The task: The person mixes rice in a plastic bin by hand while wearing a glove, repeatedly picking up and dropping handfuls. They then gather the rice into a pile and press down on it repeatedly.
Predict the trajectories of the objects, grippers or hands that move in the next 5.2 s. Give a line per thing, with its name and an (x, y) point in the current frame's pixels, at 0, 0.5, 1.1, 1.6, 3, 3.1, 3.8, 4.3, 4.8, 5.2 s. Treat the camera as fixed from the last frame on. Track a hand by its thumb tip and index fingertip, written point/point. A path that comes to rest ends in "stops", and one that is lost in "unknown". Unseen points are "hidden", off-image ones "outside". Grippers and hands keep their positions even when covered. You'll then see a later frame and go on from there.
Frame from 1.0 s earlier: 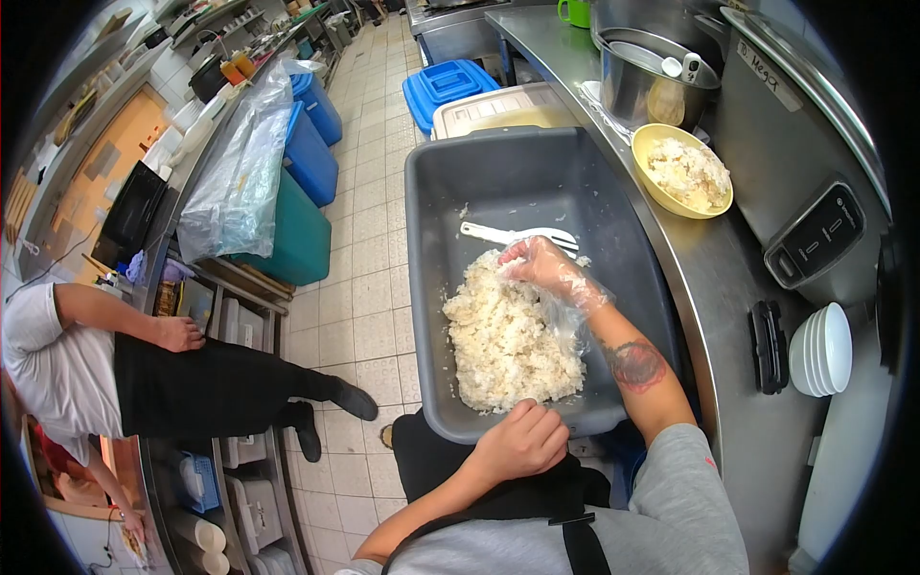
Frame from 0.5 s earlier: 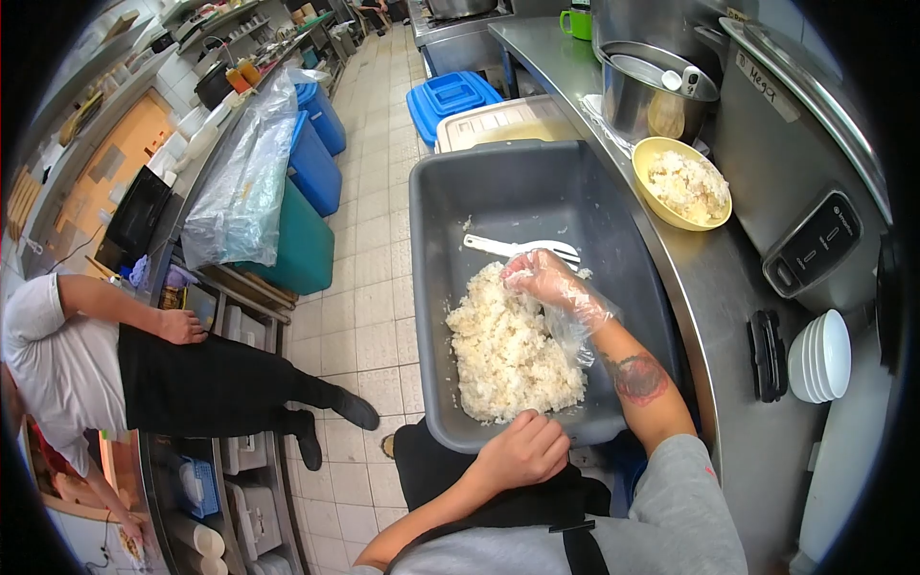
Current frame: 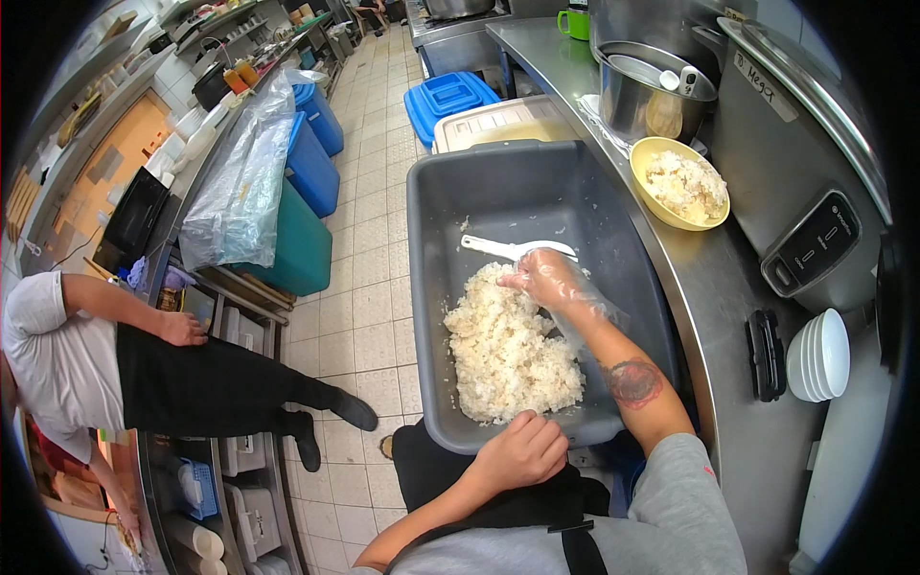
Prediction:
left hand: (561, 448)/(550, 448) (560, 446)/(549, 448) (559, 448)/(551, 447) (562, 444)/(557, 430) (561, 440)/(549, 445) stops
right hand: (498, 284)/(526, 287) (519, 247)/(503, 266) (637, 176)/(634, 146) (572, 209)/(608, 145) (509, 333)/(520, 344) (507, 341)/(515, 354) (503, 323)/(487, 295) (487, 304)/(484, 315) (545, 342)/(568, 348) (533, 399)/(529, 388)

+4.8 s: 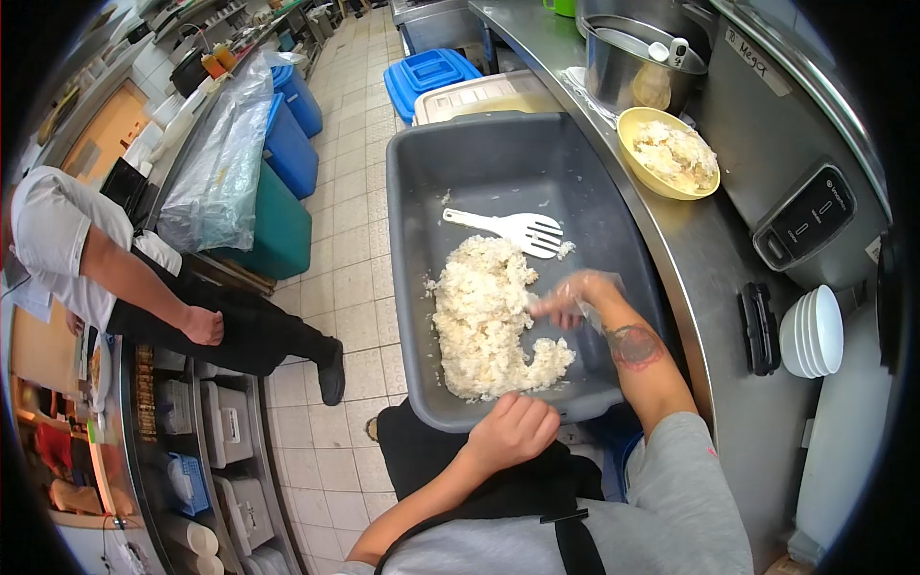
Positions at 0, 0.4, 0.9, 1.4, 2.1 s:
right hand: (530, 315)/(554, 323) (521, 374)/(515, 363) (483, 286)/(476, 264) (500, 278)/(490, 261) (504, 250)/(500, 255)

